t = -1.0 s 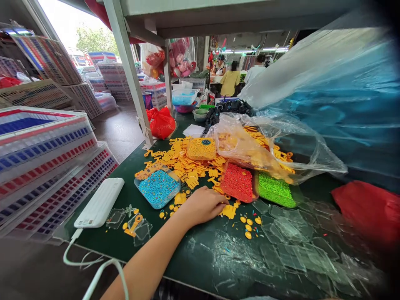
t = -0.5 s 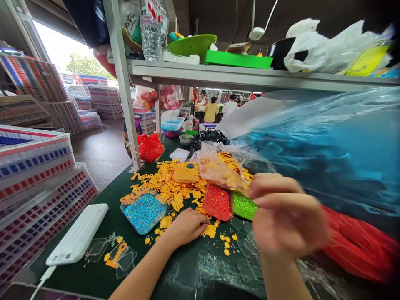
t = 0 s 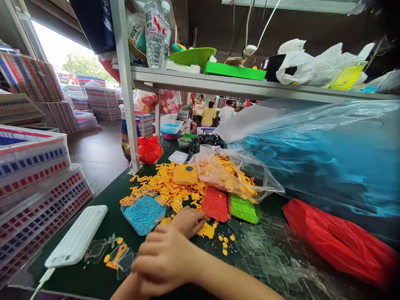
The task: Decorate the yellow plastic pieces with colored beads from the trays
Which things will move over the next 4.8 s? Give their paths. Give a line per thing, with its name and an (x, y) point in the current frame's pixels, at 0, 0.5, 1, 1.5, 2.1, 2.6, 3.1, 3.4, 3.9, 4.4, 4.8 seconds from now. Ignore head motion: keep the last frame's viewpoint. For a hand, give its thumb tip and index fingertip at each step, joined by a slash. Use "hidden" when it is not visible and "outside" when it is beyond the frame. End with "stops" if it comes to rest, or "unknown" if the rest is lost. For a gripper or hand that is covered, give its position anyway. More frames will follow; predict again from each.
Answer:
yellow plastic piece with ring: hidden hidden hidden hidden hidden hidden hidden hidden hidden (200, 227) (202, 219)
left hand: (204, 218)/(209, 220) (195, 206)/(198, 204) (202, 222)/(203, 218) (191, 210)/(195, 204) (193, 218)/(203, 210) (196, 214)/(200, 212) (194, 204)/(197, 205) (191, 200)/(195, 200) (188, 198)/(190, 194) (188, 199)/(189, 196) (197, 203)/(200, 198)
right hand: (130, 290)/(135, 273) outside outside outside outside outside outside outside (199, 225)/(197, 224) (200, 234)/(203, 226) (204, 221)/(207, 228)

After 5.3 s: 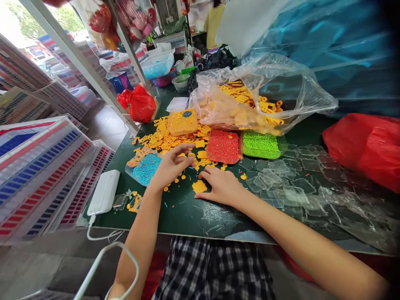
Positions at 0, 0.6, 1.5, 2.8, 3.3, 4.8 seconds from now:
yellow plastic piece with ring: (199, 187) (193, 191) (190, 189) (189, 189) (189, 188) (193, 188)
left hand: (194, 160)/(196, 150) (188, 192)/(195, 188) (144, 168)/(146, 167) (144, 168)/(145, 173) (141, 164)/(146, 165) (197, 181)/(200, 185)
right hand: (196, 194)/(200, 179) (199, 193)/(190, 183) (195, 194)/(188, 183) (193, 197)/(190, 186) (193, 196)/(192, 187) (194, 194)/(198, 185)

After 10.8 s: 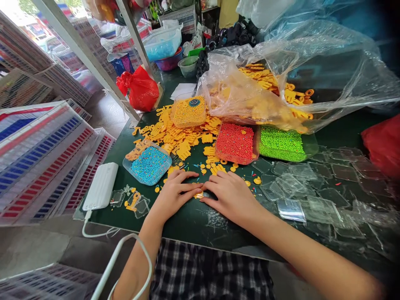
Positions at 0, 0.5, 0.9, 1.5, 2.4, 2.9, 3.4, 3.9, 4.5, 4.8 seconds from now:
yellow plastic piece with ring: (198, 193) (196, 191) (200, 191) (210, 187) (205, 193) (200, 193) stops
left hand: (199, 189)/(205, 186) (190, 183)/(197, 176) (207, 167)/(210, 161) (250, 137)/(246, 136) (231, 144)/(225, 145) (200, 192)/(202, 191) (200, 194)/(206, 189) (198, 194)/(203, 189) (192, 186)/(194, 184) (192, 192)/(190, 193)
right hand: (200, 198)/(205, 192) (200, 199)/(206, 190) (192, 203)/(204, 190) (190, 215)/(206, 203) (199, 200)/(208, 198) (210, 201)/(215, 202) (208, 200)/(213, 201) (207, 200)/(211, 200) (208, 198)/(213, 199) (211, 195)/(214, 197)

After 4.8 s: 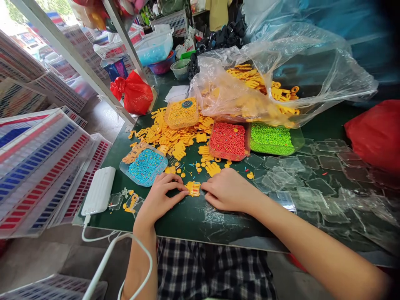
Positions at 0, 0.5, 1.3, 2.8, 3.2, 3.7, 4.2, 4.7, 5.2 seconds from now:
yellow plastic piece with ring: (193, 188) (195, 189) (195, 189) (209, 188) (206, 184) (208, 193) (189, 196) (184, 198) (183, 195)
left hand: (188, 191)/(187, 191) (192, 194)/(188, 195) (193, 186)/(194, 185) (283, 140)/(285, 142) (284, 149)/(281, 148) (247, 130)/(246, 130) (189, 186)/(192, 182) (185, 190)/(192, 185) (186, 188)/(192, 185)
right hand: (206, 192)/(210, 194) (200, 196)/(202, 186) (199, 195)/(202, 187) (202, 182)/(204, 185) (202, 183)/(204, 185) (247, 152)/(246, 157) (254, 170)/(253, 171) (252, 172)/(252, 174) (252, 169)/(254, 171)

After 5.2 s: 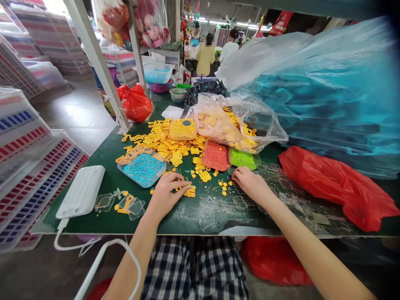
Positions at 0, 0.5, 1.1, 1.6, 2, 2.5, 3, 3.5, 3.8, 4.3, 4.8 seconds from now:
left hand: (190, 186)/(193, 185) (190, 186)/(192, 184) (190, 187)/(192, 187) (193, 195)/(196, 194) (193, 196)/(197, 193) (198, 214)/(195, 214) (202, 216)/(200, 216) (234, 157)/(223, 165) (241, 143)/(233, 151) (244, 214)/(239, 215) (251, 224)/(243, 226)
right hand: (233, 178)/(234, 179) (234, 176)/(236, 179) (223, 153)/(223, 155) (198, 195)/(199, 194) (197, 197)/(197, 197) (200, 191)/(202, 192) (202, 189)/(204, 189) (207, 187)/(210, 189) (213, 168)/(213, 172) (226, 154)/(224, 161) (230, 150)/(227, 157)

